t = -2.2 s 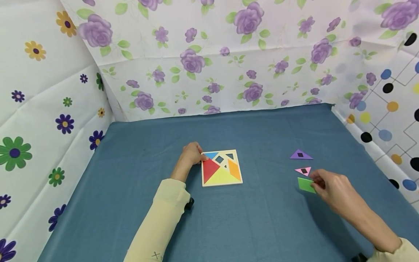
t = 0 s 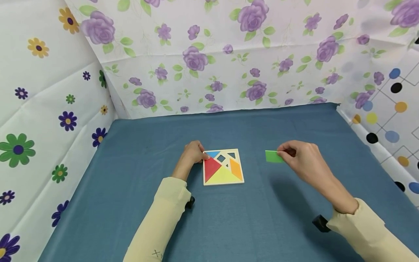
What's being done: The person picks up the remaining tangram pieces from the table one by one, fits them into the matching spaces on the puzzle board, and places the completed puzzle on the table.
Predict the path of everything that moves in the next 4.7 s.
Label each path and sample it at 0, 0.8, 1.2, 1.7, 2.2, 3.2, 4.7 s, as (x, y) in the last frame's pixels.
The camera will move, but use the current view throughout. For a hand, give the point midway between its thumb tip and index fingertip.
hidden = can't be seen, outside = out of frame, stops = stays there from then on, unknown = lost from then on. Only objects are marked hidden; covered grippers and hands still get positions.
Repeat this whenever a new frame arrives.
green square tangram piece: (274, 156) (257, 150) (248, 150) (240, 149) (234, 150) (225, 153) (221, 157)
right hand: (273, 153) (257, 146) (248, 146) (240, 146) (234, 147) (227, 150) (223, 155)

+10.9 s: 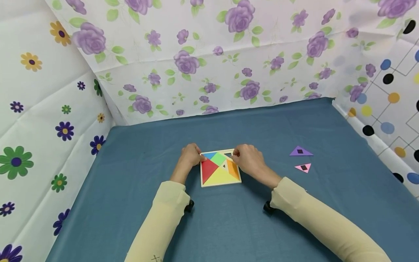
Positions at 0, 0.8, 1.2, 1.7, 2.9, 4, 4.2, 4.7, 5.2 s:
right hand: (229, 156) (247, 156) (258, 156) (274, 157) (300, 160) (299, 167) stops

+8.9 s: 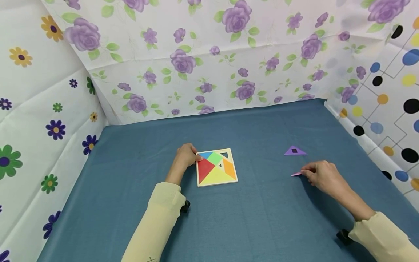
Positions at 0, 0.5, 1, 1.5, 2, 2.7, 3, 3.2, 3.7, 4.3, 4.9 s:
small pink triangle tangram piece: (297, 174) (299, 174) (300, 175) (299, 174) (300, 173) (297, 174) (295, 173) (293, 172) (290, 168) (279, 161) (267, 157)
right hand: (295, 171) (297, 172) (298, 172) (298, 171) (298, 171) (296, 169) (294, 169) (292, 168) (287, 162) (277, 156) (266, 152)

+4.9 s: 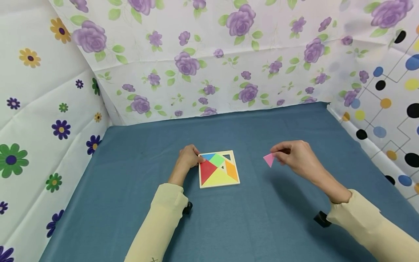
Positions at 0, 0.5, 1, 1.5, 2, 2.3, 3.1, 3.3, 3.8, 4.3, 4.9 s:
small pink triangle tangram piece: (270, 159) (254, 155) (246, 154) (235, 156) (228, 158) (225, 161) (223, 165) stops
right hand: (268, 154) (253, 149) (245, 148) (234, 150) (226, 152) (222, 154) (221, 158) stops

